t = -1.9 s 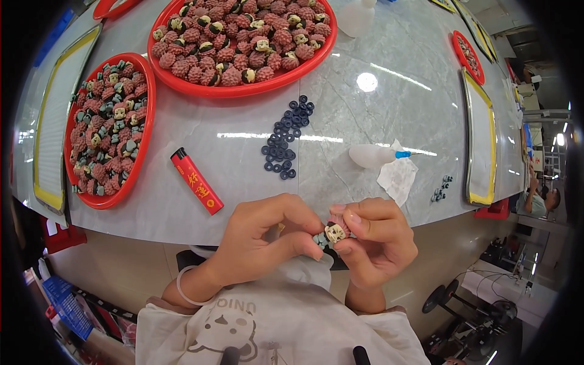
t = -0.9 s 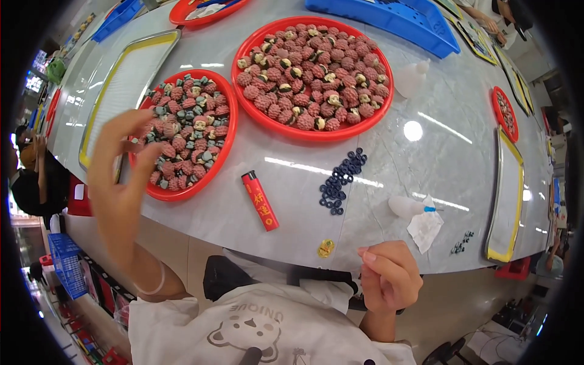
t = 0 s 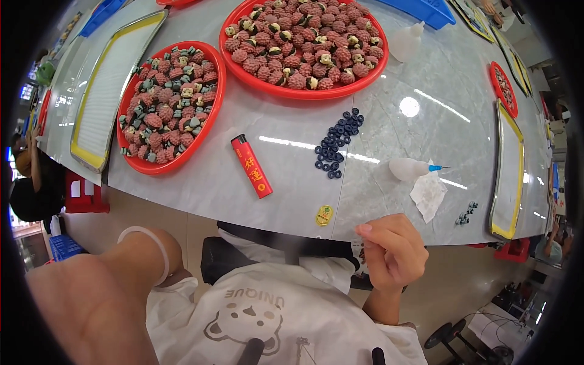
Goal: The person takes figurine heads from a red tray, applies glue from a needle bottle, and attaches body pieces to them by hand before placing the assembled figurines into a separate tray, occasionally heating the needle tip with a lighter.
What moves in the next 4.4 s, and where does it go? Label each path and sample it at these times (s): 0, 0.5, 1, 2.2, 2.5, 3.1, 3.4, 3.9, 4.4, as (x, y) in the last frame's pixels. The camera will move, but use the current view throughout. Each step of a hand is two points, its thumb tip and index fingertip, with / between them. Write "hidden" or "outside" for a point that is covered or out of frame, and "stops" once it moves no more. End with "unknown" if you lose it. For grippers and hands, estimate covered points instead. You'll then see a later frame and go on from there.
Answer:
glue bottle with blue needle tip: (408, 169) (408, 169) (408, 169) (429, 212) (433, 209) (421, 230) (422, 227) (420, 170) (411, 162)
right hand: (370, 234)/(368, 228) (383, 225)/(383, 219) (422, 212)/(428, 202) (439, 237)/(442, 198) (451, 245)/(457, 202) (425, 292)/(452, 227) (434, 279)/(453, 218) (411, 181)/(445, 168) (464, 223)/(471, 218)

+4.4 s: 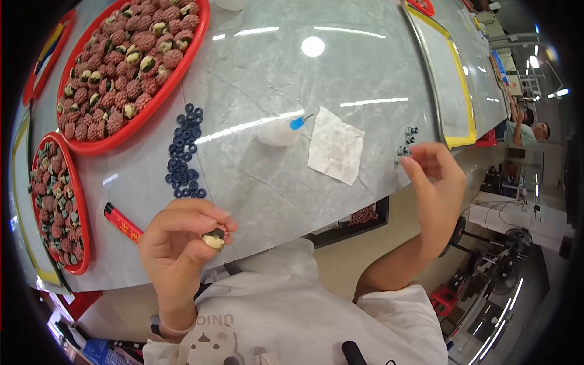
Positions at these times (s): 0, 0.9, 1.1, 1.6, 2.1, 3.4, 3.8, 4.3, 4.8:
glue bottle with blue needle tip: (278, 132) (278, 132) (278, 132) (278, 132) (278, 132) (276, 135) (306, 174) (306, 216) (287, 264)
pink-haired figurine head: (215, 237) (212, 246) (214, 248) (221, 245) (179, 244) hidden hidden hidden hidden
gray-blue figurine body: (401, 157) (236, 245) (237, 246) (229, 245) (183, 255) hidden hidden hidden hidden
pink-haired figurine head: hidden hidden hidden hidden hidden (183, 234) (211, 241) (209, 237) (216, 235)
left hand: (209, 250)/(208, 221) (213, 258)/(201, 227) (217, 265)/(206, 229) (221, 260)/(209, 231) (198, 262)/(174, 226) (199, 261)/(190, 231) (221, 258)/(212, 223) (214, 257)/(204, 211) (222, 253)/(212, 214)
right hand: (407, 160)/(414, 151) (251, 259)/(246, 233) (249, 265)/(248, 238) (241, 248)/(242, 239) (247, 273)/(242, 234) (295, 149)/(299, 115) (330, 189)/(315, 137) (354, 235)/(359, 150) (322, 314)/(344, 230)

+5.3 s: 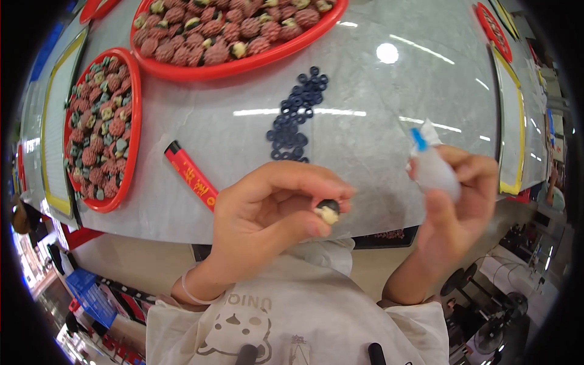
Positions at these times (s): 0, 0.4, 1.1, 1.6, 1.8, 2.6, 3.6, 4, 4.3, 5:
glue bottle with blue needle tip: (435, 173) (378, 136) (378, 136) (378, 136) (378, 136) (378, 136) (378, 136) (378, 136) (375, 137) (447, 227)
pink-haired figurine head: (327, 211) (303, 202) (326, 206) (324, 212) (325, 213) (316, 209) hidden hidden hidden hidden
gray-blue figurine body: hidden (484, 175) (458, 204) (355, 216) (356, 216) (328, 219) hidden hidden hidden hidden
pink-haired figurine head: hidden hidden hidden hidden hidden hidden hidden outside (272, 189) (289, 220)
left hand: (322, 230)/(322, 186) (307, 222)/(287, 182) (325, 225)/(322, 180) (320, 237)/(317, 185) (325, 237)/(311, 184) (329, 242)/(326, 190) (218, 12)/outside (213, 12)/outside (282, 214)/(295, 176) (285, 251)/(290, 186)
right hand: (436, 196)/(462, 169) (415, 159)/(434, 138) (462, 214)/(476, 189) (359, 232)/(375, 205) (347, 240)/(374, 211) (323, 245)/(344, 230) (410, 219)/(414, 204) (417, 192)/(426, 178) (379, 160)/(393, 121) (470, 281)/(477, 190)

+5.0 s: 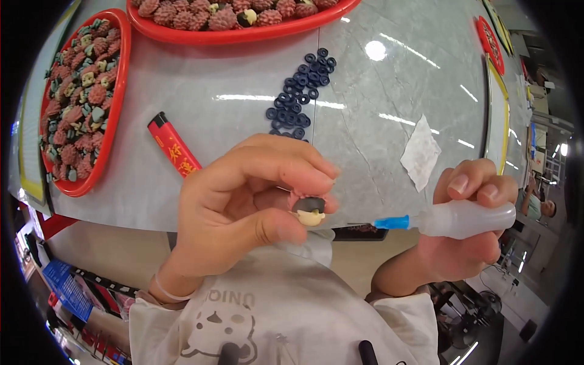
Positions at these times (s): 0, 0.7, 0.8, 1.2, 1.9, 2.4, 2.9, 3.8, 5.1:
glue bottle with blue needle tip: (461, 220) (437, 254) (434, 252) (440, 170) (380, 141) stops
pink-haired figurine head: (309, 208) (318, 208) (315, 207) (320, 208) (302, 198) (312, 200) (326, 210) (328, 213) hidden
gray-blue figurine body: hidden hidden hidden hidden (460, 183) (460, 201) (379, 222) (343, 215) hidden
left hand: (310, 243)/(306, 171) (328, 244)/(317, 188) (325, 242)/(316, 186) (321, 234)/(317, 190) (309, 214)/(287, 168) (311, 217)/(301, 173) (326, 233)/(317, 180) (328, 239)/(319, 198) (85, 101)/(73, 65)
right hand: (481, 269)/(483, 190) (426, 310)/(469, 246) (398, 296)/(459, 247) (443, 192)/(456, 162) (465, 183)/(472, 179) (463, 205)/(473, 193) (374, 237)/(391, 212) (341, 217)/(356, 206) (330, 198)/(314, 190)

